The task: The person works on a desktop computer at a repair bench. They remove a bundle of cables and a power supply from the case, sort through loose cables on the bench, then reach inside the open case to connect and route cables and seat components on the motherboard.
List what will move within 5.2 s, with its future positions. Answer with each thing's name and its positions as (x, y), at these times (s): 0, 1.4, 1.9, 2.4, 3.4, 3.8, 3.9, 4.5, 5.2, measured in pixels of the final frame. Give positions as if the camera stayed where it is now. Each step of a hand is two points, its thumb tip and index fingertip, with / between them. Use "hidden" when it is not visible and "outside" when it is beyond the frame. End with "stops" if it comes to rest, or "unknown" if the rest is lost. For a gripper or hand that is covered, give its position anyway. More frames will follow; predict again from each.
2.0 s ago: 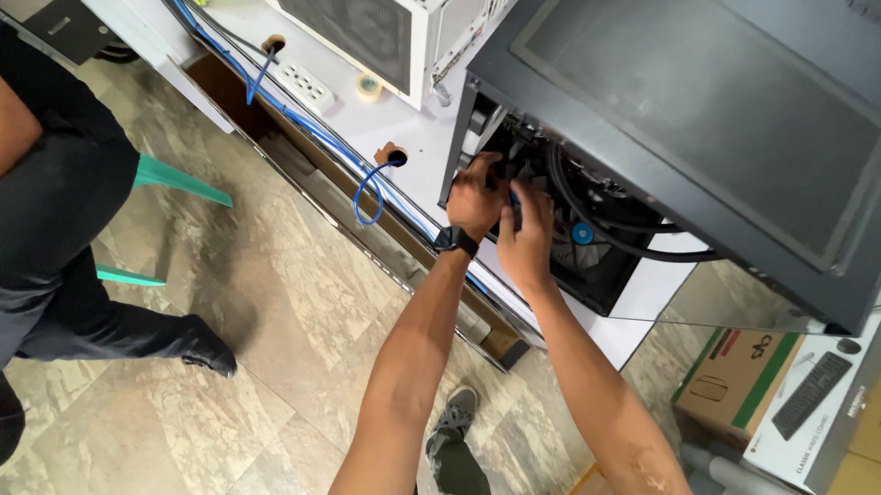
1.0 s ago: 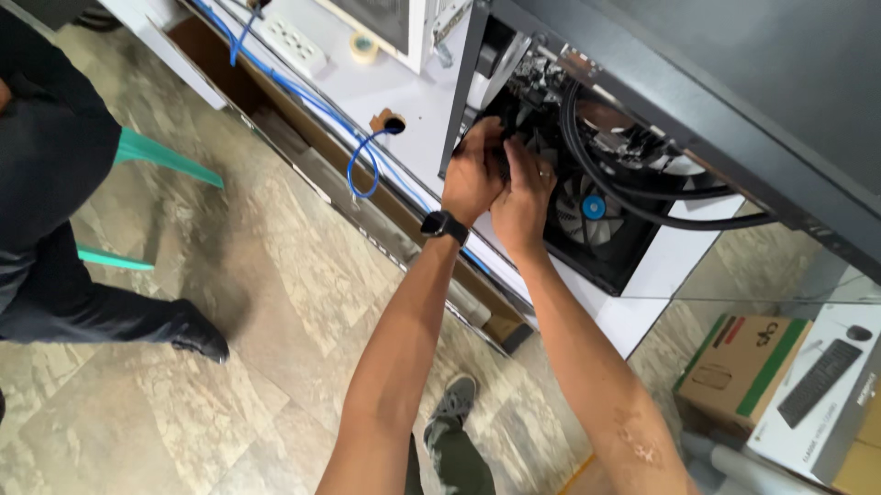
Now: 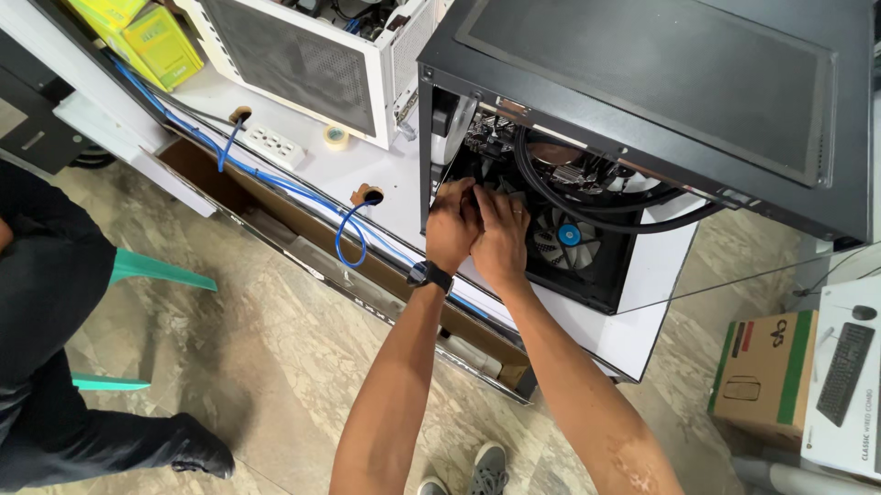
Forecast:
black internal computer cable: (471, 203) (481, 185) (483, 167) (493, 157) (483, 159) (491, 156) (493, 156) (486, 156) (497, 142)
left hand: (467, 197)/(472, 175) (478, 173)/(484, 163) (481, 161)/(484, 152) (474, 162)/(467, 130) (452, 185)/(461, 156) (471, 179)/(474, 144) (477, 175)/(474, 139) (461, 178)/(453, 141) (494, 179)/(485, 159)
right hand: (473, 214)/(475, 180) (486, 192)/(482, 169) (487, 180)/(482, 159) (515, 168)/(507, 148) (509, 156)/(504, 136) (501, 157)/(499, 138) (498, 158)/(496, 138) (503, 154)/(498, 137) (509, 146)/(505, 127)

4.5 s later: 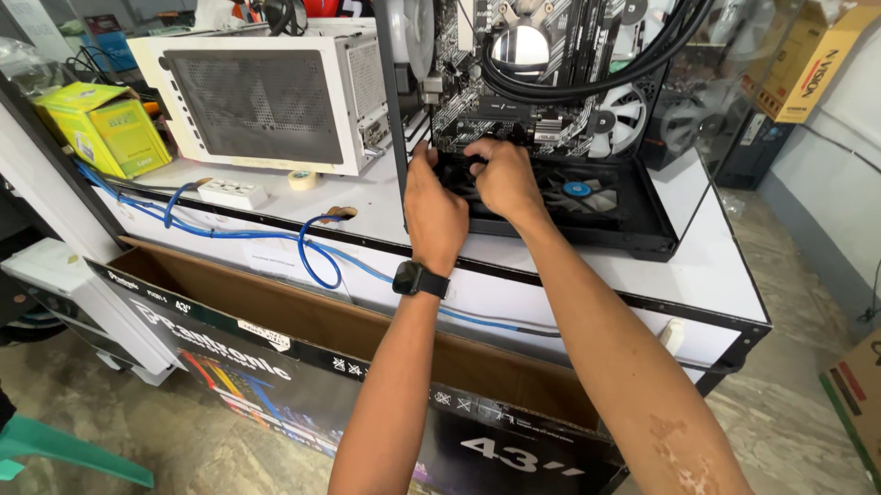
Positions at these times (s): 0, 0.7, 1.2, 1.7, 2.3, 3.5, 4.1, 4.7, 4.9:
black internal computer cable: (461, 164) (468, 157) (460, 153) (464, 156) (460, 160) (443, 151) (445, 148) stops
left hand: (440, 188)/(422, 141) (477, 191)/(461, 177) (475, 191)/(464, 186) (448, 191)/(449, 181) (435, 193)/(436, 155) (446, 198)/(440, 172) (445, 198)/(439, 169) stops
right hand: (478, 165)/(468, 151) (482, 160)/(473, 146) (474, 144)/(462, 137) (477, 141)/(467, 130) (477, 146)/(471, 135) (441, 131)/(433, 126) (449, 115)/(438, 110) (449, 144)/(444, 128) (452, 143)/(444, 130)

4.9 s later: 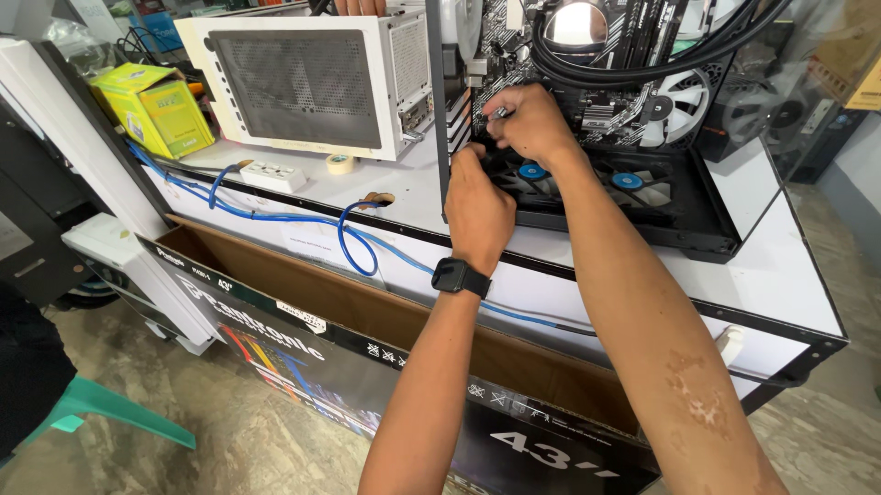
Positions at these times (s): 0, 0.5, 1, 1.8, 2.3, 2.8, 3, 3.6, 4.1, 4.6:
black internal computer cable: (491, 138) (498, 136) (506, 126) (493, 130) stops
left hand: (486, 185)/(481, 149) (481, 182)/(467, 130) (437, 162)/(430, 144) (460, 163)/(465, 127) (461, 170)/(471, 131) (462, 172)/(478, 133) stops
right hand: (494, 128)/(486, 113) (512, 138)/(508, 117) (511, 133)/(504, 110) (505, 136)/(498, 119) (506, 134)/(499, 117) (504, 136)/(499, 119) (504, 137)/(499, 120) (503, 140)/(501, 122) (506, 133)/(495, 119) (504, 140)/(494, 127)

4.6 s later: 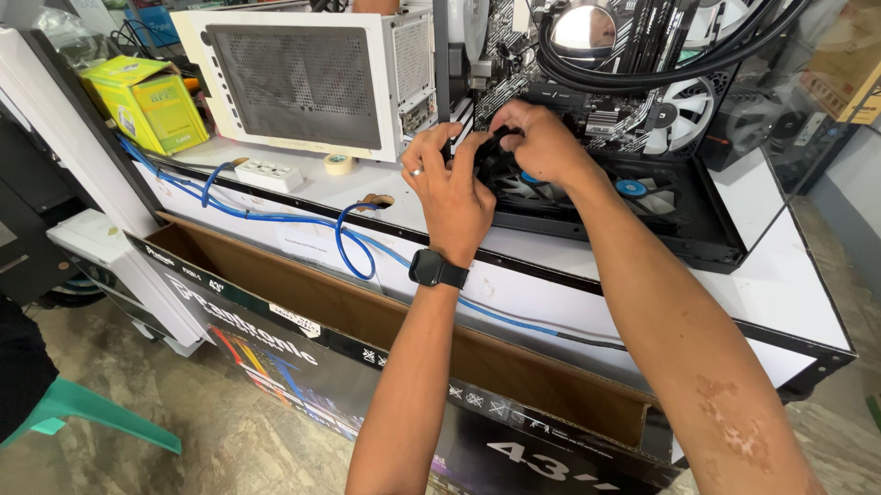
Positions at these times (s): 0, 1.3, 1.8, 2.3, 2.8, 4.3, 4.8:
black internal computer cable: (496, 139) (494, 125) (493, 122) (493, 126) (498, 126) stops
left hand: (464, 176)/(483, 137) (463, 177)/(483, 139) (463, 178)/(483, 140) (431, 168)/(430, 135) (420, 152)/(417, 138) (441, 143)/(442, 139) (441, 144)/(444, 139)
right hand: (505, 144)/(495, 131) (504, 127)/(491, 118) (505, 121)/(494, 105) (495, 130)/(485, 114) (508, 119)/(494, 111) (518, 105)/(501, 103) (516, 110)/(497, 112)

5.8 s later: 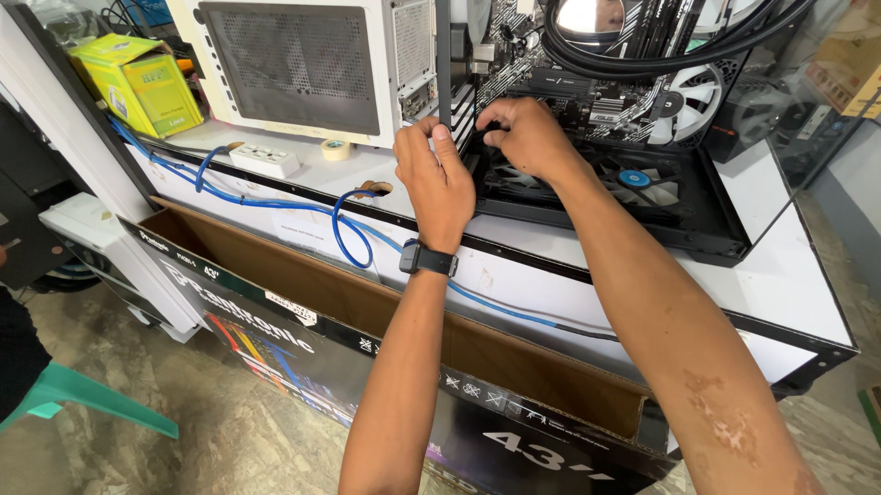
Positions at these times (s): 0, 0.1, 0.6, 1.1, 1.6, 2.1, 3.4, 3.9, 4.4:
black internal computer cable: (491, 129) (491, 127) (495, 123) (493, 123) (515, 125) (523, 131) (517, 130) (500, 135) (484, 145)
right hand: (485, 141)/(482, 126) (487, 138)/(483, 123) (506, 123)/(495, 107) (502, 121)/(494, 112) (537, 72)/(521, 70) (548, 104)/(534, 106) (541, 114)/(524, 109) (494, 146)/(486, 129) (477, 151)/(469, 144)

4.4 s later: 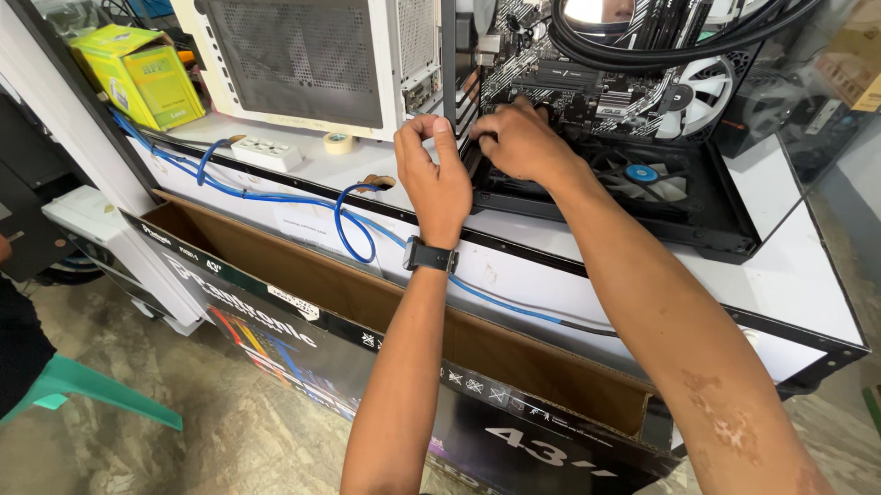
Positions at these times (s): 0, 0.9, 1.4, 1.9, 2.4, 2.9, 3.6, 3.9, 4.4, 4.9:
black internal computer cable: (490, 136) (509, 110) (509, 103) (505, 107) (501, 108) (503, 106) (503, 102) (516, 99) (530, 112) (540, 115)
left hand: (441, 122)/(437, 127) (440, 124)/(437, 129) (440, 123)/(437, 129) (439, 124)/(437, 128) (439, 125)/(437, 129) (440, 124)/(439, 130) (436, 123)/(444, 132) (436, 122)/(452, 139) (450, 133)/(468, 137) (455, 131)/(475, 134)
right hand: (483, 143)/(474, 135) (501, 116)/(508, 105) (500, 114)/(502, 104) (500, 118)/(496, 101) (496, 119)/(496, 101) (500, 119)/(497, 96) (502, 106)/(502, 90) (516, 108)/(516, 95) (536, 123)/(532, 109) (534, 127)/(533, 113)

